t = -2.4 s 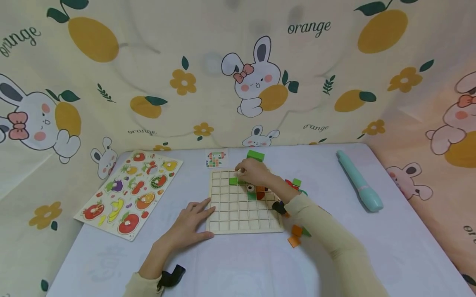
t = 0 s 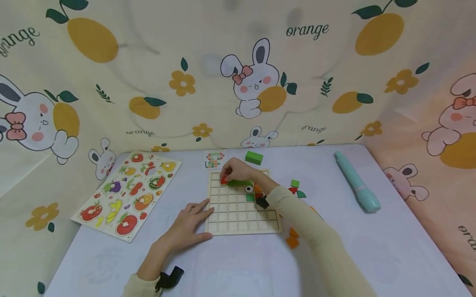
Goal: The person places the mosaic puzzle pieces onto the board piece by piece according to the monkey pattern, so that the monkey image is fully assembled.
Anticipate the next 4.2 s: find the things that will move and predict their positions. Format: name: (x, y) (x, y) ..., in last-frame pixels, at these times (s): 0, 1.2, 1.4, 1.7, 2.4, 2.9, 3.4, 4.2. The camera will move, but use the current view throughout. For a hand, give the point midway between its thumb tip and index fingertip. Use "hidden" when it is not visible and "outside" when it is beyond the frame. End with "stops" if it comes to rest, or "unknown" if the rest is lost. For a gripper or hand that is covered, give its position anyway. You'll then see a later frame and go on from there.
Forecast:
orange square tile: (311, 210) (311, 210) (311, 210) (311, 210) (311, 210) (308, 211) (287, 195) (224, 189)
right hand: (227, 179) (227, 181) (229, 179) (255, 181) (311, 208) (311, 211) (289, 194) (228, 186)

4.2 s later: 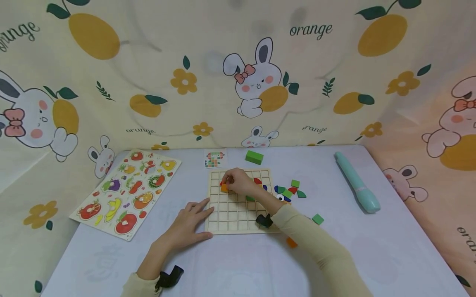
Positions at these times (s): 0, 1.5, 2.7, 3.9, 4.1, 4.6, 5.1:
blue semicircle tile: (287, 200) (287, 200) (287, 200) (288, 199) (292, 200) (294, 201) (261, 185)
right hand: (228, 186) (228, 189) (298, 205) (291, 199) (294, 201) (297, 204) (264, 188)

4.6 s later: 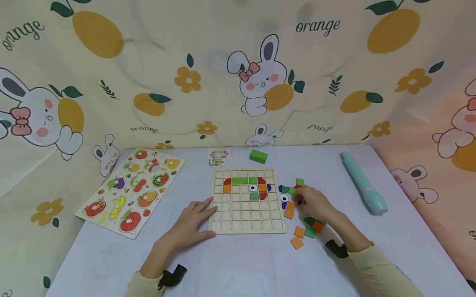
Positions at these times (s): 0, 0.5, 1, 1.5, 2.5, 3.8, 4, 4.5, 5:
blue semicircle tile: (299, 201) (265, 185) (221, 188) stops
white eye tile: (284, 198) (284, 198) (284, 198) (284, 198) hidden (285, 196) (271, 189) (235, 187) (234, 188)
right hand: (301, 204) (268, 187) (224, 185) (222, 188) (253, 185) (286, 195) (272, 189) (238, 186) (237, 189)

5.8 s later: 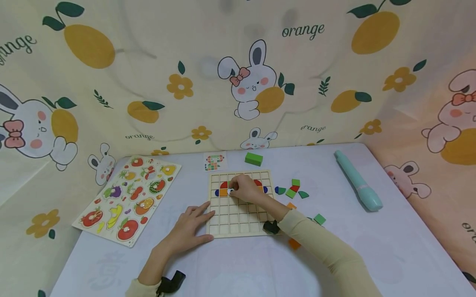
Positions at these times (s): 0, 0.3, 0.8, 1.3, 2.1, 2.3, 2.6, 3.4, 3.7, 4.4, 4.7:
red quarter-circle tile: (295, 188) (295, 188) (295, 188) (296, 189) (298, 190) (296, 187) (264, 187) (222, 198) stops
right hand: (234, 192) (234, 192) (236, 190) (284, 187) (300, 190) (299, 187) (266, 189) (226, 198) stops

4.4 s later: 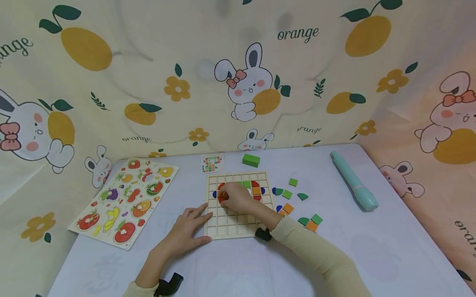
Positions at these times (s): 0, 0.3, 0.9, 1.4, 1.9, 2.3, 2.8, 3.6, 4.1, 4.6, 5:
green square tile: (287, 194) (287, 194) (287, 194) (287, 194) (287, 194) (287, 194) (287, 193) (255, 195) (230, 201) stops
right hand: (224, 201) (224, 202) (225, 202) (229, 200) (280, 197) (293, 198) (290, 194) (260, 192) (235, 199) stops

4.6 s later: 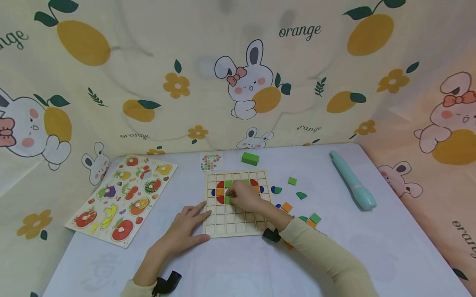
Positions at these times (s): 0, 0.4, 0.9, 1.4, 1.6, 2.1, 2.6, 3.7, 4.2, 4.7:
orange square tile: (288, 245) (288, 245) (288, 245) (288, 245) (288, 245) (290, 242) (291, 244) (229, 208) stops
right hand: (232, 198) (232, 199) (240, 195) (288, 231) (294, 242) (292, 243) (294, 246) (233, 206) stops

